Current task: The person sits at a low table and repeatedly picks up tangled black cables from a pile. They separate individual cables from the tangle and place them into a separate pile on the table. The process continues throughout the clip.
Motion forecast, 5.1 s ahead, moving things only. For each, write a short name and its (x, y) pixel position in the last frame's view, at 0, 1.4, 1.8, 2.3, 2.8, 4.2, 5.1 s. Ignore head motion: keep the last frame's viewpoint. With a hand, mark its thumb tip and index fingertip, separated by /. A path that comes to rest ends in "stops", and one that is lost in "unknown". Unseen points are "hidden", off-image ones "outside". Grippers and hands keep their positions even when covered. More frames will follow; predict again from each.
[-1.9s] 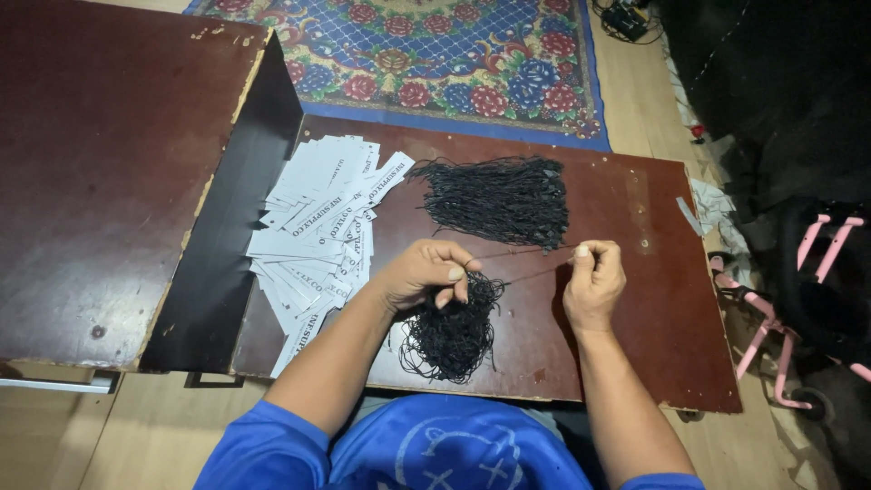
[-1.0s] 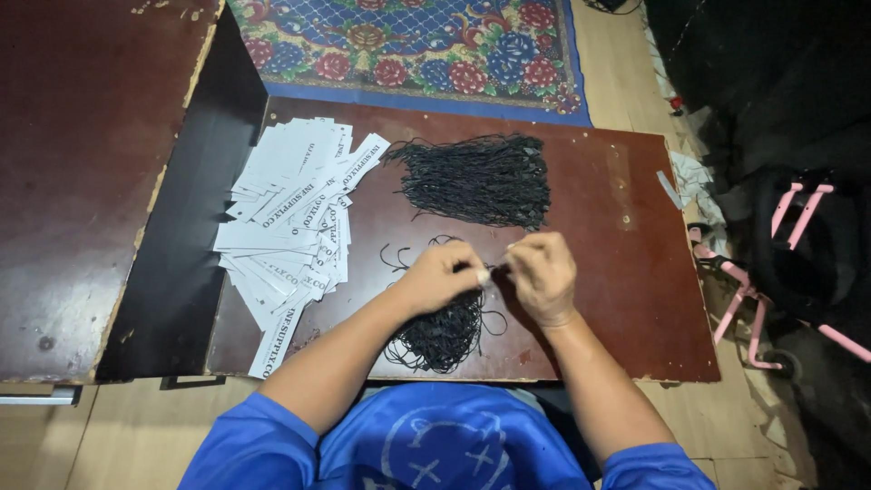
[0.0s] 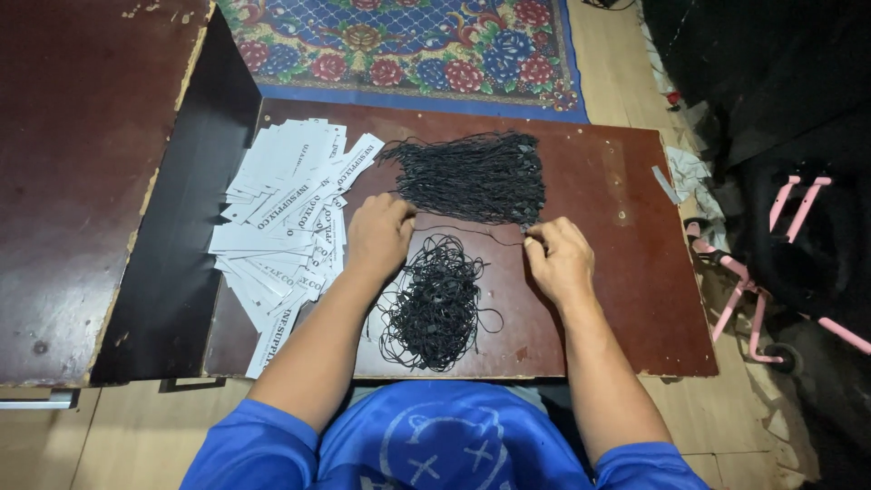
left hand: (412, 222)/(411, 216) (411, 239)/(413, 231) (412, 234)/(414, 227) (465, 301)/(453, 276) (444, 247)/(432, 245) (460, 250)/(449, 250) (463, 259)/(469, 242)
right hand: (529, 240)/(530, 233) (541, 247)/(533, 250) (543, 246)/(529, 240) (484, 279)/(484, 276) (481, 266)/(477, 261) stops

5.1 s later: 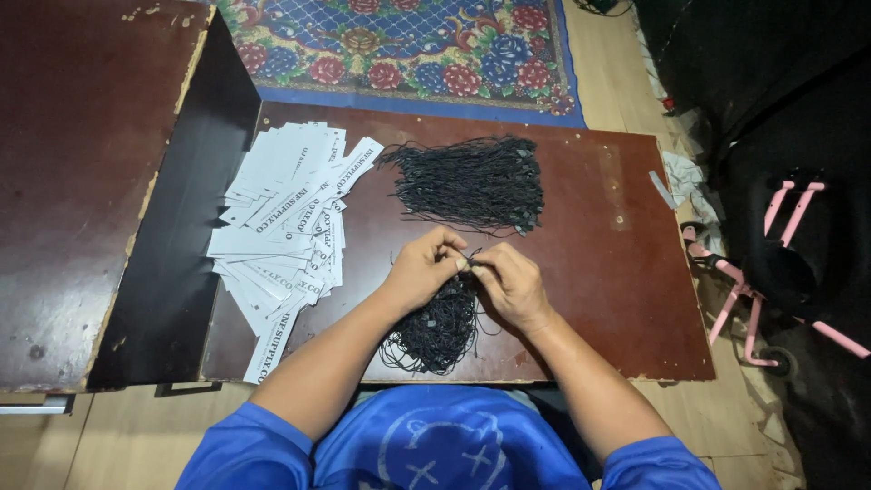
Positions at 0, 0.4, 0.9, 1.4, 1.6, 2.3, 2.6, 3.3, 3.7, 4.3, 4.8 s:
thin black cable: (471, 257) (470, 259) (478, 266) (476, 244) (481, 245) (501, 258) (471, 235) stops
left hand: (461, 262)/(467, 245) (452, 255)/(462, 253) (474, 279)/(471, 274) (428, 256)/(435, 263) (447, 249)/(449, 254) (461, 260)/(462, 265) (412, 217)/(409, 220) (414, 230)/(405, 232) (394, 226)/(390, 224) (408, 236)/(406, 240) (450, 254)/(447, 250)
right hand: (475, 265)/(472, 259) (488, 261)/(488, 261) (491, 260)/(489, 261) (523, 239)/(522, 242) (521, 240)/(517, 236) (544, 230)/(542, 232) (537, 232)/(536, 234) (528, 247)/(530, 245) (541, 240)/(535, 236) (536, 249)/(526, 244) (510, 257)/(497, 250)

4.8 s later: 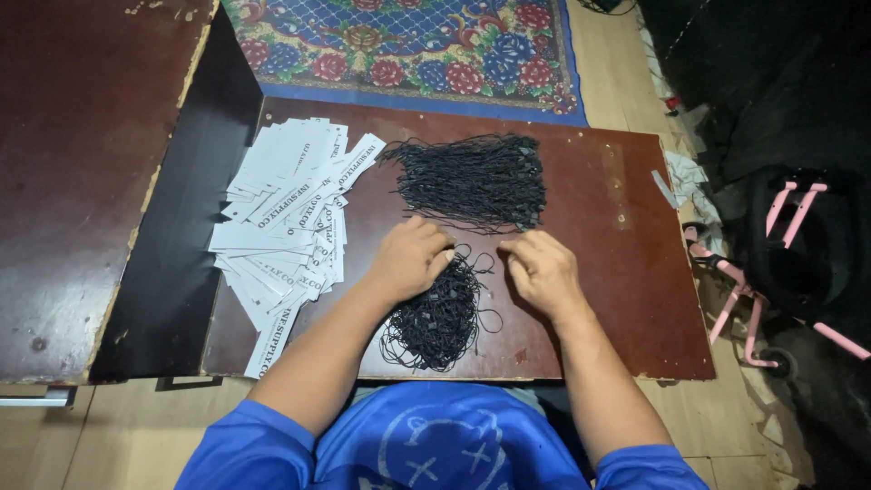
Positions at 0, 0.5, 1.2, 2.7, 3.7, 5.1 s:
thin black cable: hidden hidden hidden (471, 262) (475, 243) (479, 270)
left hand: (452, 252)/(449, 248) (447, 247)/(447, 234) (455, 269)/(447, 254) (455, 244)/(449, 223) (439, 240)/(443, 248) (473, 275)/(483, 268)
right hand: (512, 255)/(499, 248) (507, 251)/(502, 238) (479, 272)/(476, 264) (481, 270)/(485, 260) (517, 248)/(513, 245) (483, 271)/(479, 267)

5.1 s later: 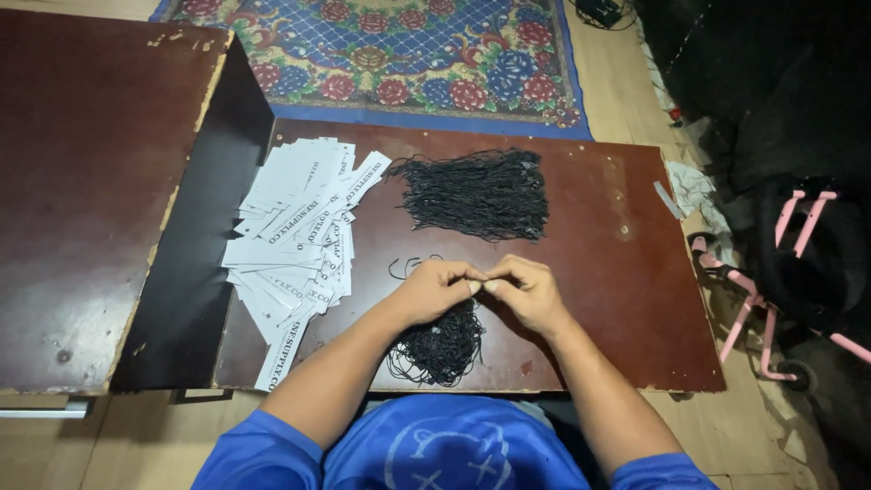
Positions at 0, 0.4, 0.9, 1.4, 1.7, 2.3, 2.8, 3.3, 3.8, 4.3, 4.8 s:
thin black cable: (483, 282) (492, 277) (503, 251) (488, 239) (487, 259) (474, 246) (472, 245) (472, 238) hidden hidden hidden
thin black cable: hidden hidden hidden hidden hidden hidden hidden hidden hidden (485, 283) (494, 265)
left hand: (477, 286)/(488, 280) (476, 276)/(478, 241) (463, 265)/(467, 266) (429, 233)/(429, 236) (447, 256)/(440, 256) (417, 239)/(409, 231) (415, 253)/(412, 252) (414, 248)/(420, 238) (426, 243)/(433, 228) (481, 296)/(485, 249) (463, 285)/(463, 287)
right hand: (487, 283)/(484, 278) (510, 265)/(508, 260) (550, 241)/(550, 238) (549, 241)/(552, 237) (539, 247)/(540, 244) (537, 250)/(535, 246) (537, 261)/(529, 258) (531, 259)/(526, 247) (501, 274)/(495, 267) (494, 275)/(498, 278) (535, 250)/(529, 245)

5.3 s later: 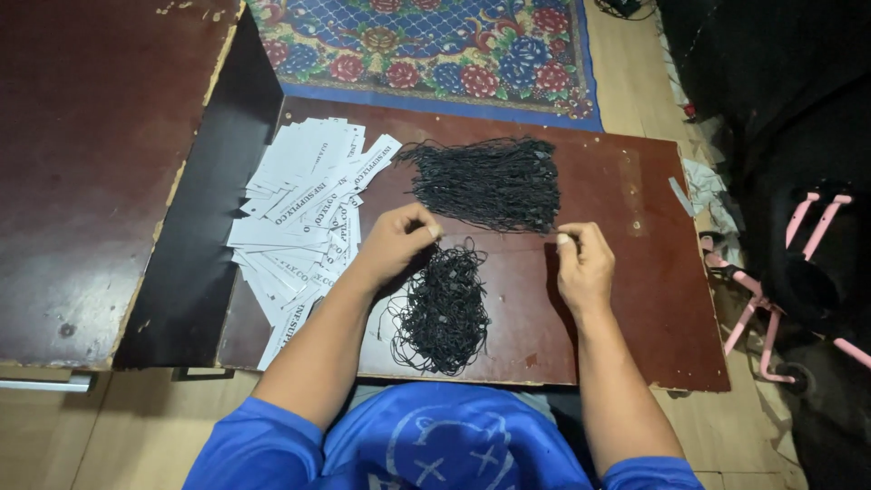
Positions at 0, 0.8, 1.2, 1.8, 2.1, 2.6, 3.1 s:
thin black cable: (498, 234) (507, 233) (483, 234) (490, 231) (495, 249) (493, 249) (479, 251)
left hand: (439, 230)/(439, 230) (444, 225)/(456, 232) (425, 230)/(414, 229) (425, 221)/(427, 219) (426, 235)/(431, 214) (425, 229)/(430, 214) (424, 225)/(437, 225)
right hand: (565, 234)/(560, 230) (575, 232)/(573, 229) (548, 242)/(548, 238) (565, 233)/(563, 230) (571, 232)/(569, 229) (564, 237)/(562, 233) (520, 251)/(517, 247)

